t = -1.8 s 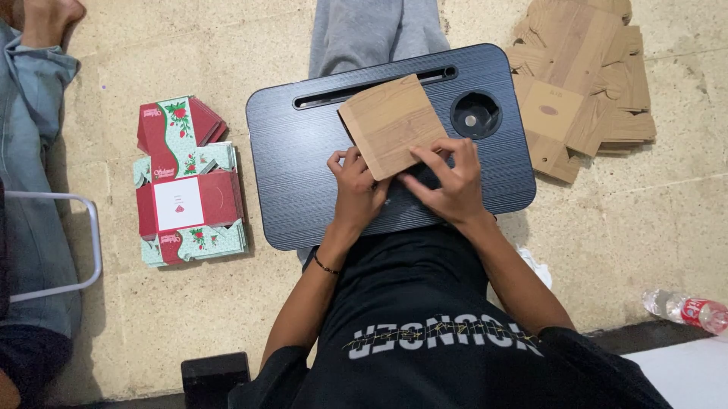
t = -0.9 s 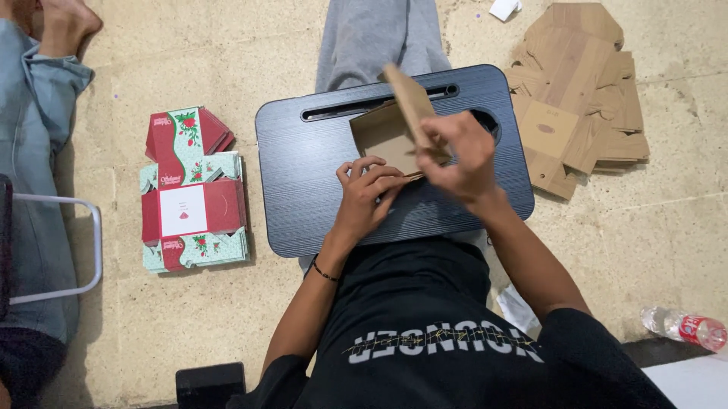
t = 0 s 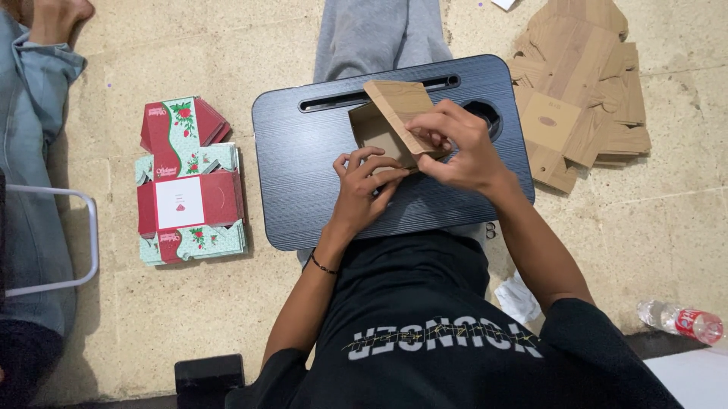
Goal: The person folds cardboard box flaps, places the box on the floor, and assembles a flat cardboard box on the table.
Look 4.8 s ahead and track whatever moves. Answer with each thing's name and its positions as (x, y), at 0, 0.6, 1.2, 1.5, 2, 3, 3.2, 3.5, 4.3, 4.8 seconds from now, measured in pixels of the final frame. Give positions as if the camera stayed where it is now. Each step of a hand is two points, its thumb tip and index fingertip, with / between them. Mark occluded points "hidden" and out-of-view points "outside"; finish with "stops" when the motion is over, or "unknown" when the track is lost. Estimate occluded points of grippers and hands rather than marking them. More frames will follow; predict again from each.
wood-grain cardboard box: (398, 127) (404, 126) (410, 132) (404, 130) (404, 130) (407, 137) (406, 138) (405, 139) (403, 141) (400, 146)
left hand: (402, 178)/(407, 175) (366, 182)/(375, 185) (364, 154)/(353, 135) (377, 164)/(364, 144) (368, 163)/(358, 143) (368, 166)/(363, 156) (367, 169)/(364, 159) (367, 172)/(365, 162) (355, 166)/(361, 164) (363, 169)/(361, 170)
right hand: (419, 151)/(408, 127) (397, 173)/(385, 153) (439, 172)/(422, 160) (433, 170)/(432, 150) (432, 165)/(437, 145) (436, 174)/(437, 149) (435, 177)/(434, 151) (438, 176)/(436, 149) (440, 170)/(436, 151) (436, 173)/(432, 154)

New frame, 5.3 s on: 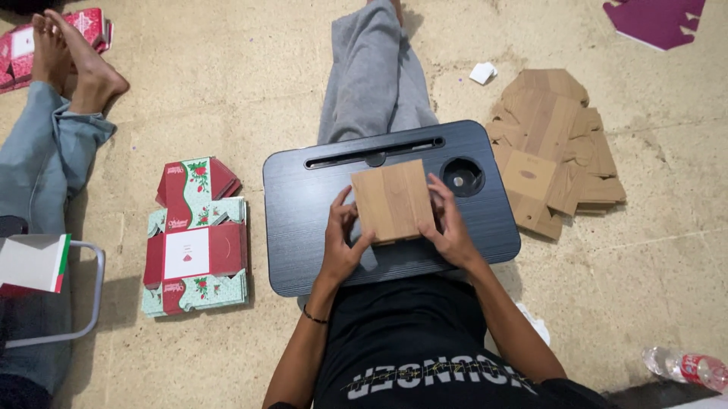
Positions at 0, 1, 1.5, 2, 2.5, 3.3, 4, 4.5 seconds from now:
wood-grain cardboard box: (392, 202) (608, 267) (617, 270) (624, 277) (641, 279) stops
flat wood-grain cardboard box blank: (536, 155) (536, 155) (536, 155) (536, 155) (536, 155) (564, 151) (568, 152) (576, 153)
left hand: (378, 230)/(358, 216) (614, 369)/(653, 334) (529, 371)/(546, 332) (552, 401)/(570, 392) (403, 251)/(394, 253) (394, 235)/(389, 242) stops
right hand: (415, 223)/(425, 187) (606, 259)/(630, 275) (583, 247)/(611, 253) (593, 260)/(619, 261) (509, 193)/(529, 166) (511, 172)/(532, 149) (503, 197)/(511, 179) (498, 188)/(501, 187)

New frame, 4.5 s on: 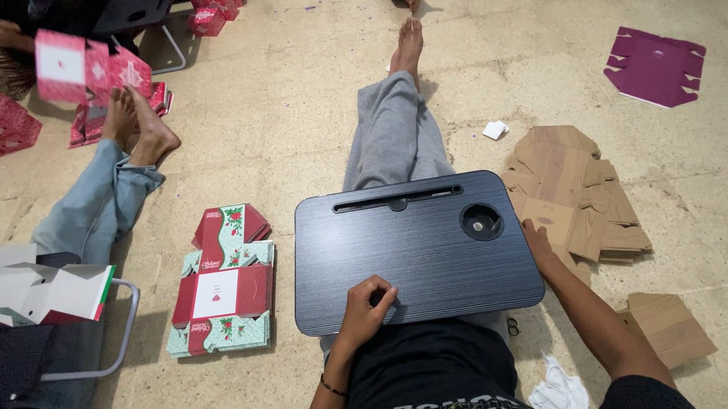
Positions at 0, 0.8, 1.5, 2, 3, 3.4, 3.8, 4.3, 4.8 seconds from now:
flat wood-grain cardboard box blank: (551, 202) (552, 199) (617, 201) (446, 299) (398, 240) (383, 224) (413, 213) (411, 211) (374, 225)
left hand: (396, 288)/(392, 298) (394, 288)/(391, 298) (393, 289)/(389, 298) (344, 283)/(357, 278) (313, 238)/(299, 235) (327, 286)/(314, 274) (374, 283)/(329, 257) (383, 295)/(381, 290) (381, 293)/(384, 295)
right hand: (503, 243)/(506, 242) (516, 239)/(516, 223) (719, 214)/(674, 198) (554, 201)/(543, 196) (485, 212)/(495, 191) (488, 220)/(490, 219) (402, 288)/(392, 285) (431, 278)/(425, 285) (434, 286)/(427, 276)

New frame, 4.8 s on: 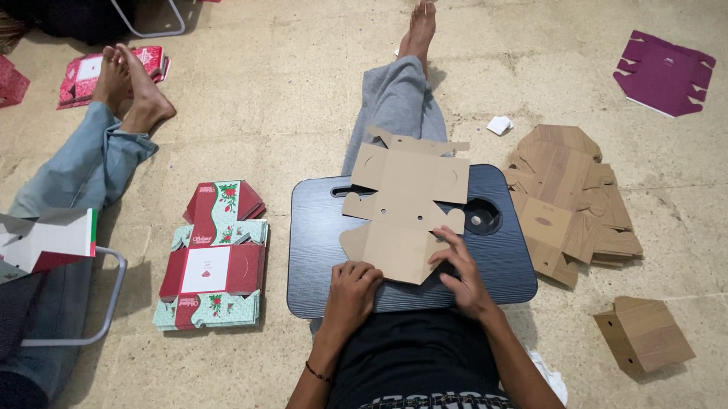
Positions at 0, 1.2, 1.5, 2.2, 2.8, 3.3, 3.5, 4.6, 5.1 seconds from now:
flat wood-grain cardboard box blank: (404, 202) (389, 205) (390, 207) (393, 209) (389, 206) (393, 206) (412, 206) (460, 217) (452, 218)
left hand: (380, 278)/(383, 280) (386, 279)/(396, 267) (395, 285)/(403, 280) (402, 288)/(409, 285) (388, 281)/(387, 278) (383, 276)/(379, 281) (378, 273)/(381, 265) (408, 296)/(400, 269) (393, 282)/(393, 276)
right hand: (436, 274)/(429, 264) (416, 279)/(416, 269) (415, 283)/(413, 279) (414, 290)/(417, 288) (424, 279)/(427, 278) (422, 279)/(428, 280) (419, 281)/(426, 284) (417, 278)/(422, 273) (422, 272)/(426, 264)

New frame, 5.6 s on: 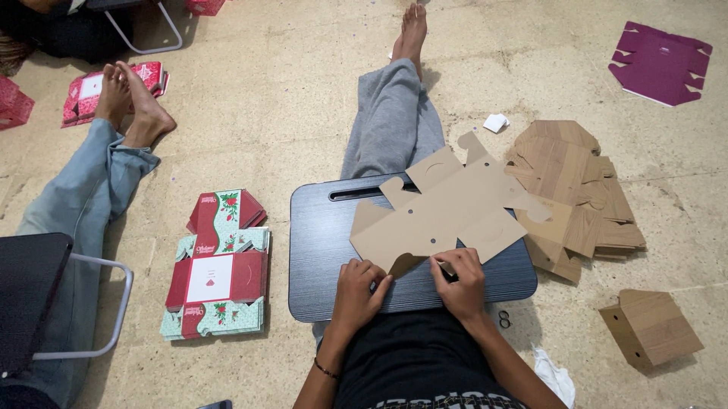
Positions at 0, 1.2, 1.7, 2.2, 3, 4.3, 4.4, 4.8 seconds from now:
flat wood-grain cardboard box blank: (444, 215) (399, 204) (392, 207) (394, 212) (392, 237) stops
left hand: (392, 277)/(386, 282) (389, 283)/(392, 285) (389, 279)/(398, 270) (389, 280)/(394, 276) (389, 241)/(382, 244) (396, 303)/(389, 248) (393, 303)/(388, 248) (411, 297)/(395, 242)
right hand: (433, 260)/(432, 259) (413, 289)/(413, 277) (408, 285)/(417, 274) (414, 284)/(414, 282) (411, 233)/(417, 239) (419, 297)/(411, 246) (425, 297)/(414, 247) (403, 302)/(397, 241)

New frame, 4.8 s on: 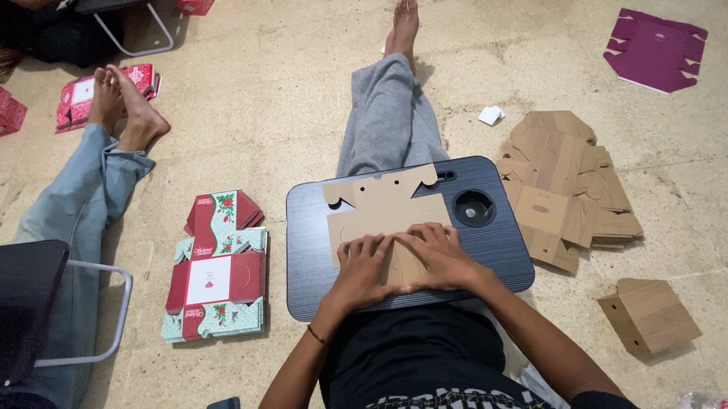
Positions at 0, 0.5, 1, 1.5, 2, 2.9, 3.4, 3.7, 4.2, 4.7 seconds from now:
flat wood-grain cardboard box blank: (390, 234) (388, 234) (392, 230) (376, 240) (364, 233) (365, 232) (383, 229) (383, 229) (380, 227) (385, 238)
left hand: (409, 291)/(392, 236) (407, 292)/(389, 240) (394, 283)/(376, 236) (357, 258)/(325, 238) (342, 263)/(342, 249) (365, 263)/(368, 273) (378, 262)/(385, 265) (387, 260)/(390, 262) (362, 261)/(368, 263) (352, 260)/(361, 262)
right hand: (402, 296)/(394, 236) (403, 296)/(400, 232) (407, 243)/(406, 232) (402, 223)/(401, 217) (394, 231)/(398, 226) (394, 267)/(384, 261) (400, 258)/(403, 262) (396, 260)/(397, 263) (405, 258)/(410, 261) (395, 240)/(404, 220)

